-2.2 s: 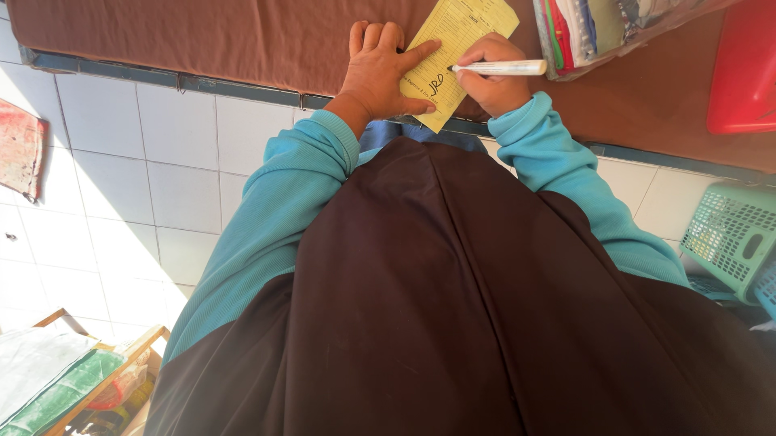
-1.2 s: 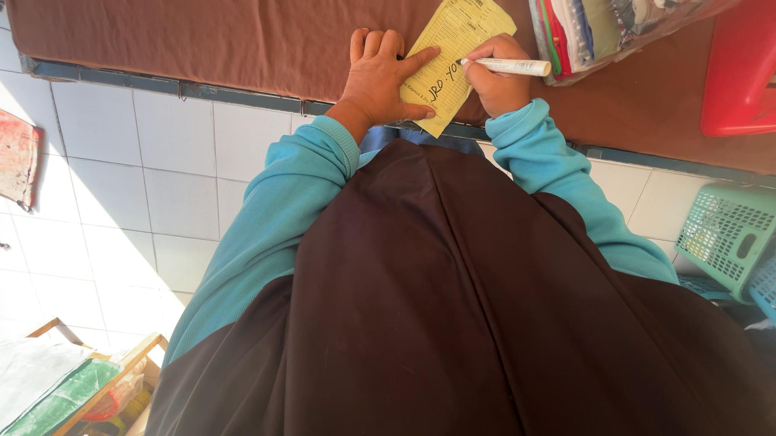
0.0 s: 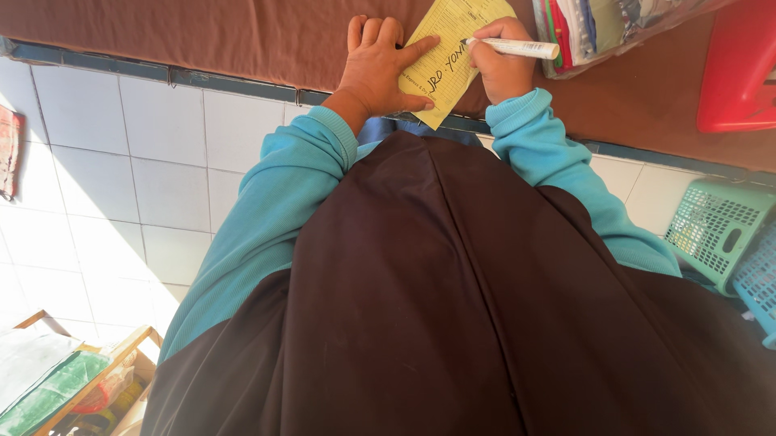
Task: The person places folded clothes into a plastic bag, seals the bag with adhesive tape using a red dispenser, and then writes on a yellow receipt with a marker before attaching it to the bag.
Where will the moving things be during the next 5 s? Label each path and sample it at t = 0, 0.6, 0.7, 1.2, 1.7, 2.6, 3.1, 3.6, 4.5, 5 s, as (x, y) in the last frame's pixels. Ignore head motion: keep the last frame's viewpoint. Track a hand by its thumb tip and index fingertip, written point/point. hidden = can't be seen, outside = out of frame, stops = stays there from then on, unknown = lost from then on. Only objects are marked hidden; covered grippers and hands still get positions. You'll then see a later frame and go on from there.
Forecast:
yellow paper receipt: (453, 51) (447, 48) (445, 48) (441, 48) (437, 49) (438, 52) (449, 49) (449, 49) (448, 40) (415, 42)
white marker: (513, 47) (467, 56) (460, 59) (464, 51) (474, 42) (482, 38) (495, 38) (459, 91) (620, 114) outside
left hand: (427, 109)/(435, 40) (414, 96)/(417, 31) (414, 95)/(416, 30) (413, 97)/(413, 32) (410, 100)/(412, 34) (412, 103)/(412, 36) (393, 55)/(388, 9) (396, 11)/outside outside (389, 27)/(393, 9)
right hand: (474, 45)/(482, 41) (430, 62)/(431, 54) (426, 65)/(427, 58) (429, 56)/(432, 53) (439, 46)/(442, 45) (444, 36)/(449, 34) (450, 34)/(455, 30) (426, 76)/(428, 62) (609, 92)/(604, 89) outside

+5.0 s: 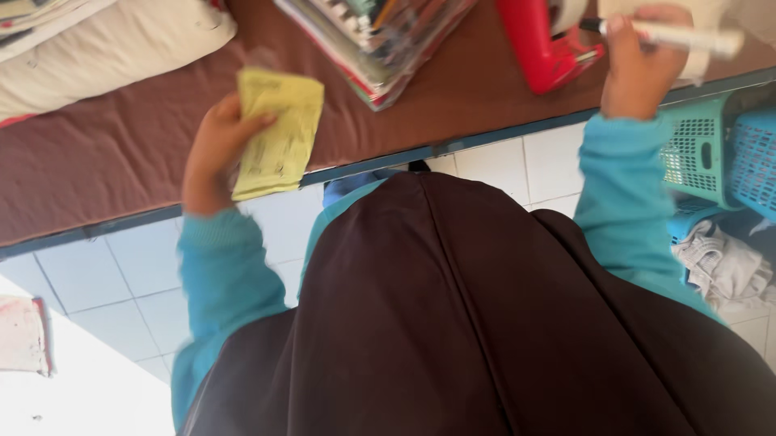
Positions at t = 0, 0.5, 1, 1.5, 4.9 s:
yellow paper receipt: (278, 131) (423, 97) (372, 49) (392, 81) (349, 30)
left hand: (272, 117)/(271, 101) (399, 85)/(408, 74) (340, 43)/(349, 40) (368, 65)/(376, 53) (370, 90)/(374, 91)

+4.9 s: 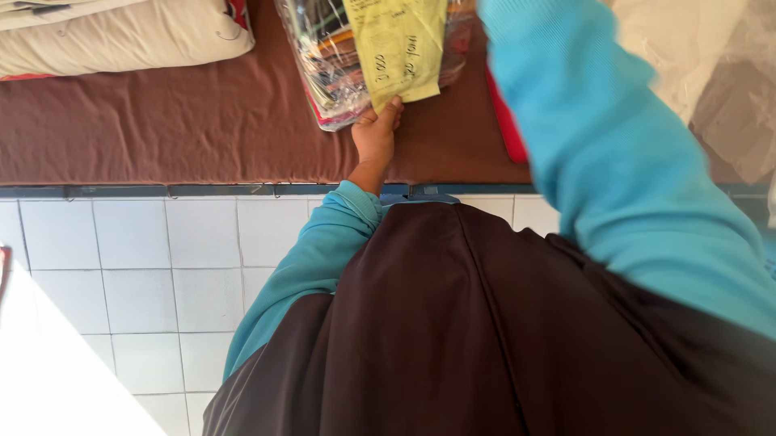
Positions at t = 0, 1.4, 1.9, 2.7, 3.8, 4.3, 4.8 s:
yellow paper receipt: (399, 39) (399, 64) (397, 56) (393, 45) (394, 45) (394, 45) (396, 33)
left hand: (397, 100)/(400, 103) (394, 107)/(394, 102) (391, 112)/(393, 112) (407, 116)/(414, 106) (413, 131)/(417, 116) (408, 130)/(411, 114) (429, 101)/(429, 64)

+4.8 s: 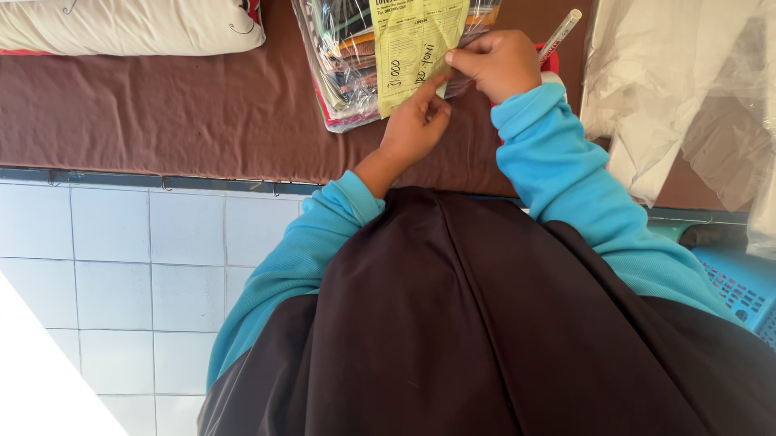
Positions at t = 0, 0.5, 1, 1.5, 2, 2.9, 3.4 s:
yellow paper receipt: (417, 46) (396, 46) stops
strip of clear tape: hidden hidden (565, 130) (649, 154) (454, 174) (341, 89) (320, 95)
left hand: (446, 114)/(449, 78) (458, 101)/(463, 62) (530, 179)/(528, 155) (540, 170)/(536, 153) (451, 167)/(449, 164) (354, 64)/(347, 68) (329, 65)/(321, 65)
right hand: (450, 55)/(460, 55) (579, 75)/(582, 78) (569, 143)/(561, 150) (565, 177)/(571, 176) (470, 181)/(452, 167) (447, 128)/(435, 120) (444, 95)/(433, 92)

